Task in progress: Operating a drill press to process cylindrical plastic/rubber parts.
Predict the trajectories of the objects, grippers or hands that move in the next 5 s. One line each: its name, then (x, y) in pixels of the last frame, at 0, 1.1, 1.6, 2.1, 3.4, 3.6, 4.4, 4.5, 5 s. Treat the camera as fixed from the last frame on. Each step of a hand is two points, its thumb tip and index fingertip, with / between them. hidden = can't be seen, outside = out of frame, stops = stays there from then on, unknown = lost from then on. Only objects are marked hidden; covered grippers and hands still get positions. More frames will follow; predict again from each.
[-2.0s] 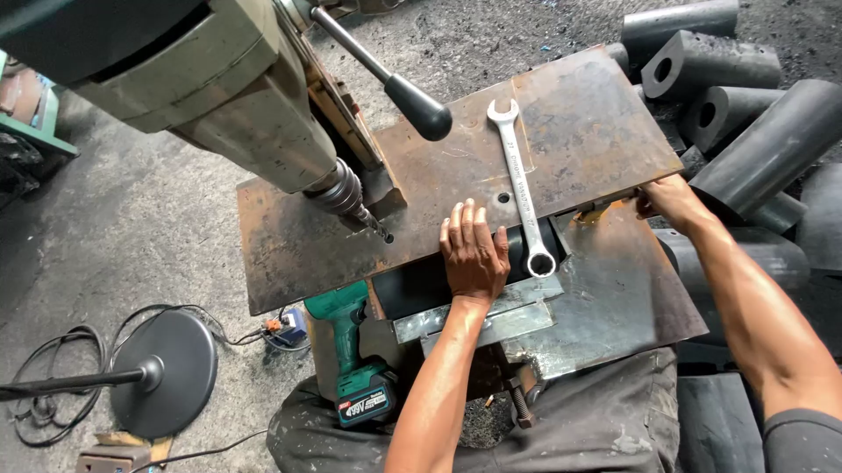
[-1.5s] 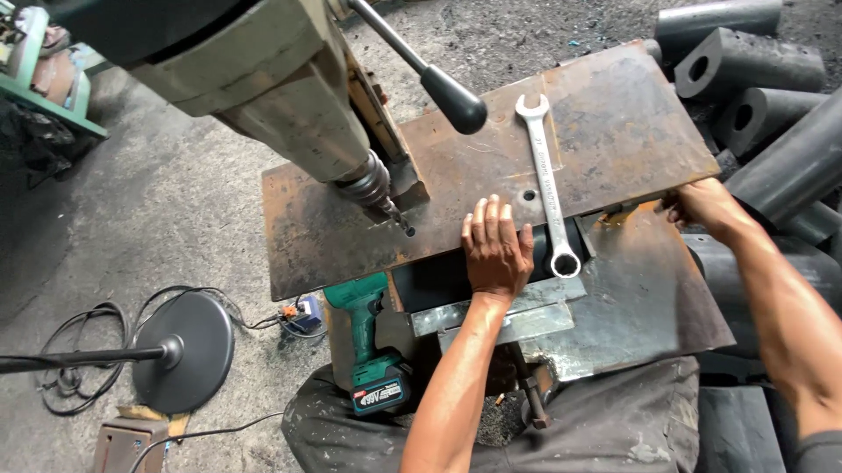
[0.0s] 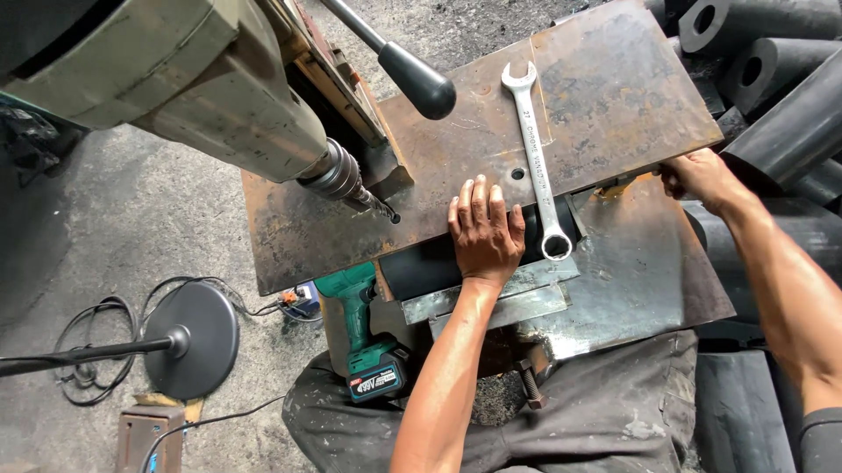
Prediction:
silver combination wrench: (537, 160) (540, 155) (599, 223) (655, 302) (621, 301) (622, 300) (622, 295) (630, 307) (700, 241)
thick steel hex clamp bolt: (629, 180) (648, 172) stops
right hand: (657, 155)/(657, 175) (563, 233)/(555, 248) (641, 311)/(625, 294) (626, 349)/(615, 351) (626, 344)/(624, 368) (627, 341)/(624, 361) (623, 320)/(621, 343) (633, 334)/(628, 356) (713, 277)/(711, 268)

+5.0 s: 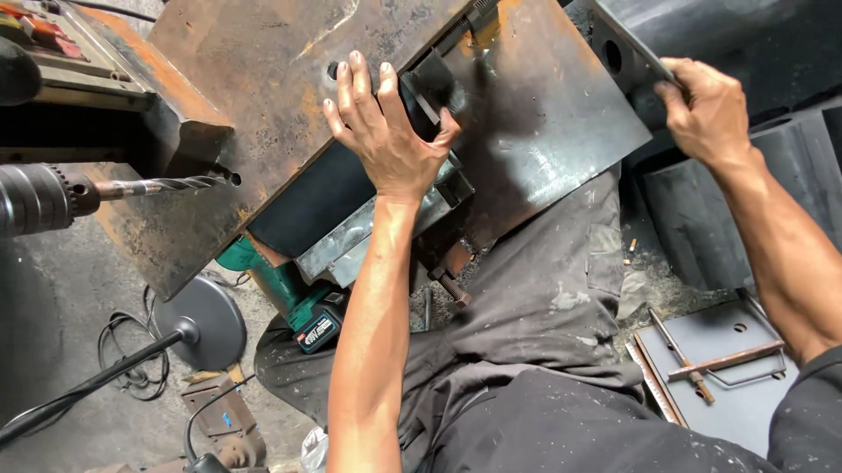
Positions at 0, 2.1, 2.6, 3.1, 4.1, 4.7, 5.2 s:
silver combination wrench: (634, 47) hidden hidden outside (637, 64) (610, 67) (640, 32)
thick steel hex clamp bolt: (482, 11) (482, 11) (482, 11) (482, 11) (482, 11) (484, 10) (412, 52)
left hand: (443, 102)/(387, 66) (447, 93)/(388, 54) (449, 78)/(393, 37) (449, 92)/(393, 50) (441, 119)/(387, 79) stops

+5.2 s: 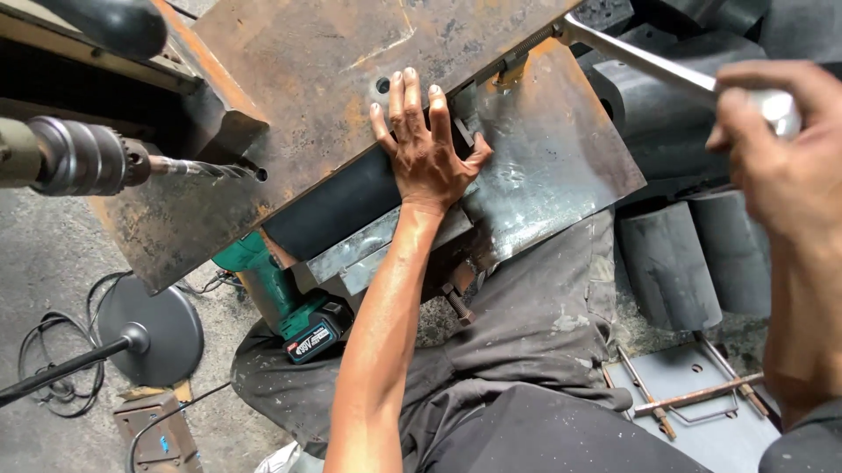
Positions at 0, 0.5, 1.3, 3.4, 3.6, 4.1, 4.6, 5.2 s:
silver combination wrench: (671, 72) (657, 93) (641, 118) (773, 35) (711, 72) (640, 110) (654, 112) (635, 109)
thick steel hex clamp bolt: (529, 46) (531, 49) (534, 53) (526, 46) (529, 45) (540, 39) (553, 30) (563, 32)
left hand: (478, 129)/(436, 90) (481, 129)/(440, 87) (483, 130)/(439, 87) (485, 126)/(446, 83) (485, 124)/(445, 82) (484, 124)/(445, 83) (486, 125)/(447, 81) (489, 122)/(453, 81)

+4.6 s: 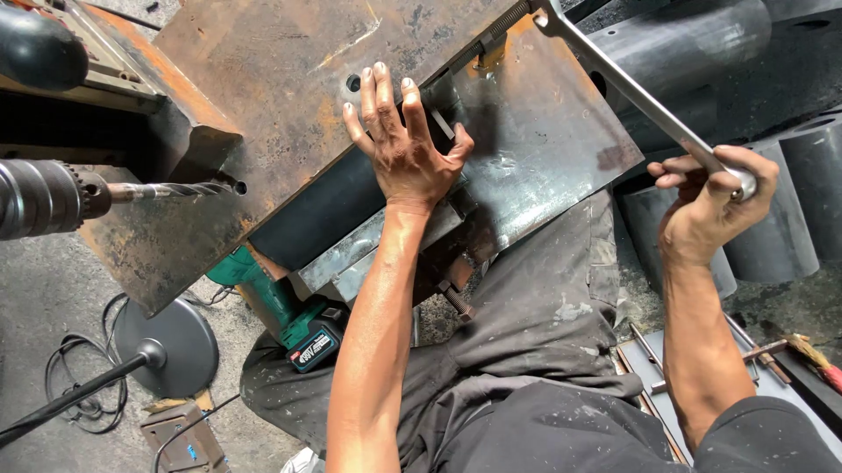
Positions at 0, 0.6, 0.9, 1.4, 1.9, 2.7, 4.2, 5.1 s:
silver combination wrench: (638, 95) (619, 91) (649, 76) (716, 43) (658, 88) (654, 59) (661, 94) (658, 72)
right hand: (724, 182)/(721, 157) (683, 165)/(677, 149) outside (829, 93)/(795, 76) (756, 171)/(749, 145) (738, 107)/(727, 111) (755, 173)/(750, 151) (737, 100)/(731, 98)

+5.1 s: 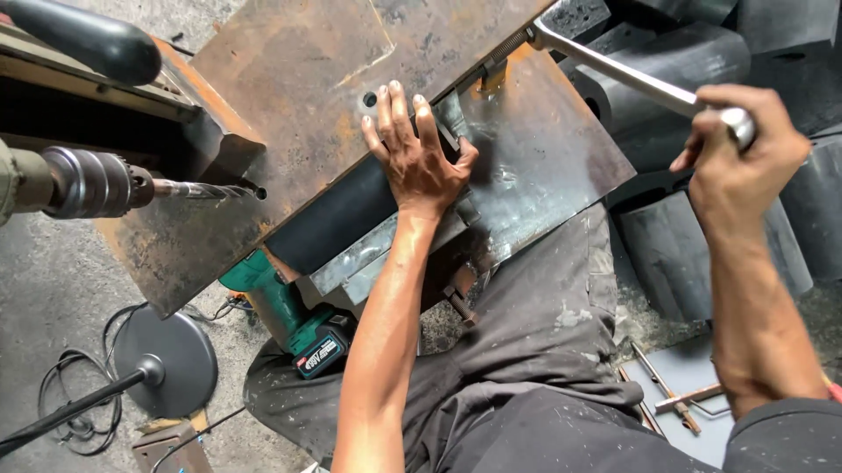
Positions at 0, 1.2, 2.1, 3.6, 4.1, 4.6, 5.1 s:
silver combination wrench: (638, 83) (625, 106) (630, 105) hidden hidden (653, 214) (542, 250)
left hand: (460, 133)/(418, 95) (462, 130)/(419, 94) (463, 131)/(421, 93) (458, 131)/(418, 90) (468, 132)/(426, 91) (485, 140)/(447, 101) (456, 149)/(417, 114)
right hand: (708, 104)/(703, 103) (708, 159)/(702, 149) (708, 175)/(709, 156) unknown

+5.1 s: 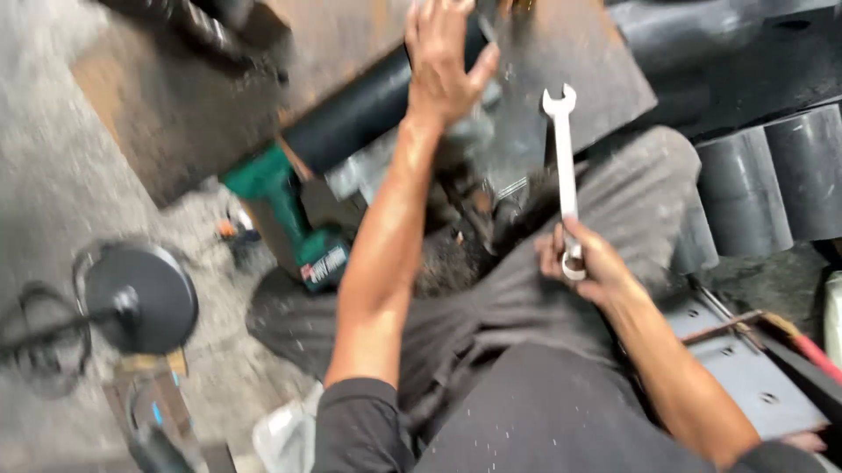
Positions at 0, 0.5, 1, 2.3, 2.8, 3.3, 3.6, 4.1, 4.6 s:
silver combination wrench: (566, 181) (691, 65) (674, 39) outside outside (705, 37) (689, 197) (566, 196) (521, 206)
rusty threaded clamp bolt: (476, 221) (476, 221) (472, 209) (487, 208) (477, 208) (473, 189) (471, 192) (463, 183) (455, 182)
left hand: (494, 47)/outside (457, 197)/(437, 183) (487, 212)/(495, 220) (506, 206)/(506, 221) (494, 210)/(498, 223) (493, 207)/(503, 215) (456, 207)/(491, 208) stops
right hand: (568, 223)/(557, 240) (661, 153)/(659, 155) (694, 86)/(696, 95) (627, 5)/(634, 10) (637, 25)/(638, 23) (702, 91)/(706, 99) (748, 209)/(752, 214) (628, 195)/(616, 175) (574, 193)/(558, 167)

